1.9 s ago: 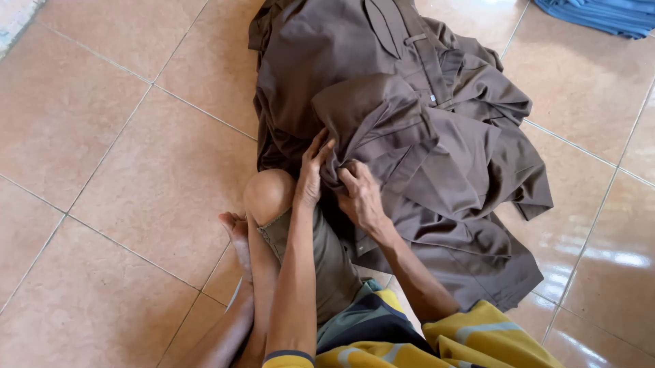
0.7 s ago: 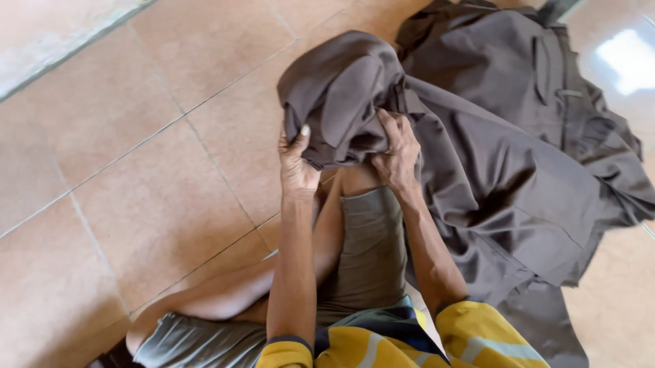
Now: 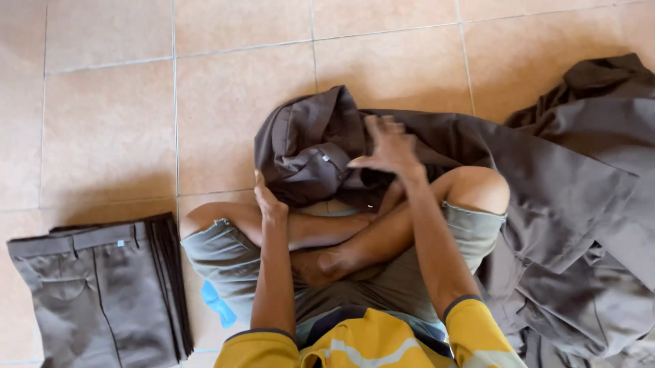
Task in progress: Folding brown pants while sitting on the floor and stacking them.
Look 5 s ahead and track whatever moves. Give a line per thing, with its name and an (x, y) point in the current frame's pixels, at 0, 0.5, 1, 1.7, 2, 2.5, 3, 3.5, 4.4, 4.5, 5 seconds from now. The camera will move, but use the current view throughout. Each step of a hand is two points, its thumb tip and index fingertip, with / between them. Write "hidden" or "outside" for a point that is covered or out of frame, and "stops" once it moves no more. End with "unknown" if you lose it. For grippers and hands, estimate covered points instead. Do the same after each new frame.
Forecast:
brown pants: (343, 151) (351, 139) (344, 125) (331, 138) (332, 138) (335, 143) (339, 138) (336, 148) (336, 143) (335, 142) (344, 139)
left hand: (259, 160)/(267, 164) (312, 144)/(298, 152) (299, 147)/(292, 160) (279, 73)/(249, 62) (329, 168)/(292, 152) (325, 168)/(289, 153) (352, 172)/(350, 175) (336, 143)/(331, 141) (332, 133)/(332, 120) (339, 134)/(338, 120) (361, 155)/(352, 113)
right hand: (353, 163)/(372, 113) (389, 119)/(396, 120) (350, 145)/(360, 127) (317, 213)/(310, 207) (359, 176)/(361, 143) (408, 115)/(412, 108) (406, 108)/(401, 113) (373, 128)/(370, 127) (350, 137)/(371, 116) (344, 143)/(362, 124) (366, 141)/(365, 125)

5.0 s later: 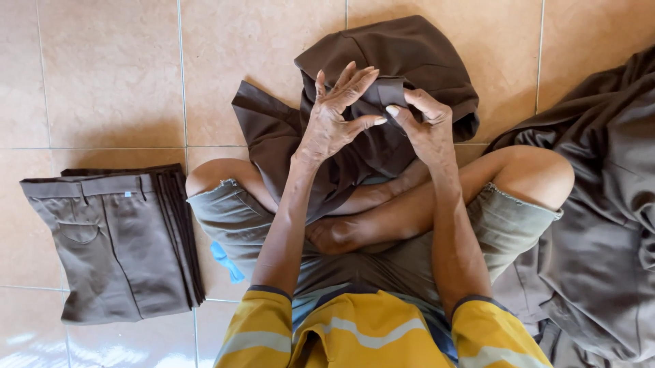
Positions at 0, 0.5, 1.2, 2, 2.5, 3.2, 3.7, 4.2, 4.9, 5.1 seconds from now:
brown pants: (363, 107) (363, 107) (340, 108) (335, 104) (365, 106) (356, 105) (348, 100) (294, 86) (309, 59) (316, 64)
left hand: (383, 128)/(377, 75) (382, 115)/(381, 96) (273, 103)/(274, 107) (282, 26)/(284, 23) (405, 78)/(410, 67) (395, 91)/(405, 81) (338, 61)/(329, 44) (191, 61)/(190, 60) (170, 118)/(176, 128) (169, 120)/(174, 129)
right hand: (390, 111)/(391, 92) (390, 115)/(385, 104) (389, 163)/(385, 130) (393, 112)/(392, 104) (419, 103)/(416, 93) (412, 97)/(414, 94) (359, 138)/(381, 109) (372, 135)/(367, 129) (438, 100)/(454, 103) (455, 107)/(456, 106)

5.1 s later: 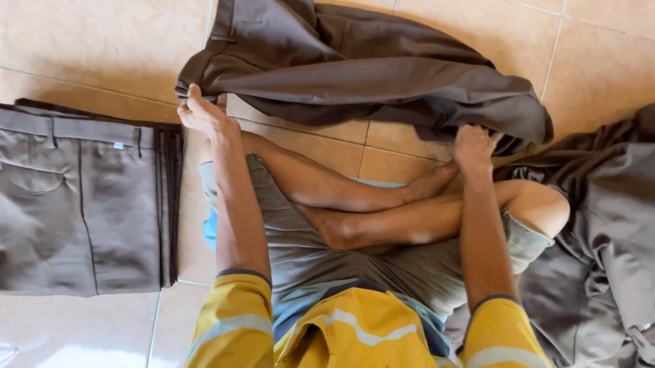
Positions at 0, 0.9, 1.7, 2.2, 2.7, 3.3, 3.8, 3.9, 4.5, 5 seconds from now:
brown pants: (358, 70) (362, 61) (374, 73) (409, 75) (400, 77) (409, 80) (405, 84) (402, 84) (420, 71) (423, 71)
left hand: (188, 84)/(183, 95) (189, 86)/(190, 97) (203, 83)/(189, 84) (200, 89)/(204, 89) (199, 89)/(204, 86) (206, 83)/(208, 83) (206, 80)/(204, 83) (206, 77)/(201, 84) (271, 82)/(245, 73) (390, 85)/(404, 74)
right hand: (464, 141)/(463, 141) (448, 98)/(476, 65) (467, 122)/(483, 125) (463, 108)/(462, 104) (438, 139)/(437, 128) (461, 98)/(463, 95) (442, 130)/(440, 126) (430, 142)/(432, 133) (460, 106)/(453, 99) (466, 98)/(464, 89)

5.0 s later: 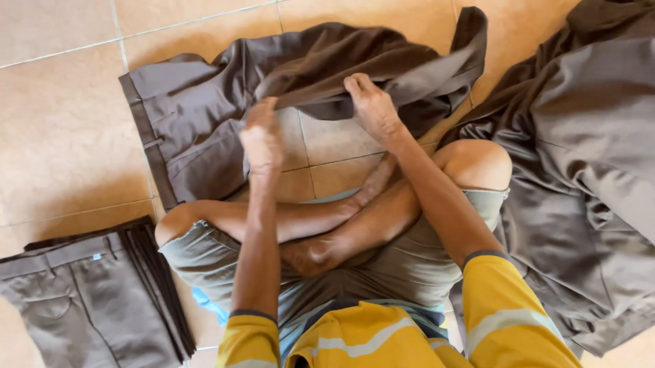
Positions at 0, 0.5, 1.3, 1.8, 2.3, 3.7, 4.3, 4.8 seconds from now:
brown pants: (297, 87) (226, 121) (261, 96) (262, 102) (262, 104) (267, 110) (262, 111) (239, 104)
left hand: (274, 113)/(279, 99) (128, 152)/(121, 140) (194, 170)/(194, 160) (194, 172)/(183, 159) (194, 165)/(182, 158) (194, 167)/(178, 157) (243, 174)/(232, 146) (221, 154)/(228, 148)
right hand: (355, 91)/(346, 85) (333, 143)/(329, 129) (383, 125)/(366, 101) (365, 118)/(377, 84) (365, 92)/(370, 82) (419, 63)/(427, 64) (412, 118)/(416, 117) (397, 73)/(402, 66)

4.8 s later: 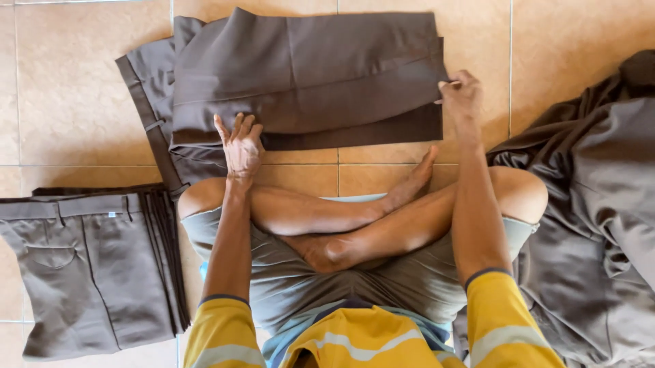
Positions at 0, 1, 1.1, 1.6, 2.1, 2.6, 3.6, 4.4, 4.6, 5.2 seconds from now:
brown pants: (281, 87) (283, 89) (285, 91) (290, 92) (291, 92) (295, 91) (289, 94) (334, 100) (325, 101) (324, 98)
left hand: (254, 133)/(261, 129) (264, 141)/(267, 139) (269, 143)/(268, 138) (286, 140)/(265, 119) (292, 148)/(274, 121) (293, 141)/(275, 117) (298, 155)/(287, 127) (298, 151)/(283, 123) stops
right hand: (441, 85)/(446, 80) (437, 96)/(454, 91) (436, 102)/(449, 97) (444, 97)/(460, 103) (437, 79)/(440, 77) (458, 92)/(478, 81) (419, 73)/(440, 84) (397, 119)/(415, 100) (385, 107)/(393, 97) (452, 101)/(470, 87)

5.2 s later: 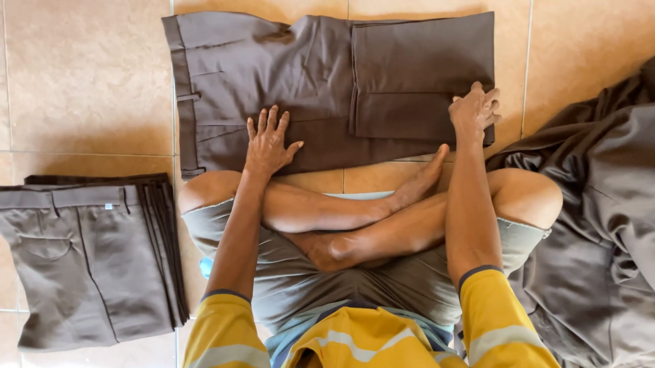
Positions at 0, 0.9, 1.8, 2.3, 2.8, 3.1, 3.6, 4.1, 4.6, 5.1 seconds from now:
brown pants: (327, 92) (307, 92) (303, 85) (324, 89) (307, 90) (322, 97) (306, 86) (258, 75) (284, 78) (313, 87)
left hand: (300, 146)/(286, 114) (322, 105)/(303, 102) (317, 114)/(310, 112) (341, 139)/(339, 128) (345, 147)/(345, 132) (348, 149)/(344, 137) (350, 152)/(348, 131) (352, 146)/(349, 133) (358, 133)/(358, 142) (276, 118)/(254, 121)
right hand: (456, 99)/(475, 86) (461, 81)/(463, 96) (447, 88)/(463, 87) (487, 64)/(494, 58) (425, 50)/(427, 48) (489, 87)/(493, 87) (413, 58)/(420, 50) (209, 77)/(212, 60) (358, 107)/(369, 102) (398, 96)/(407, 106)

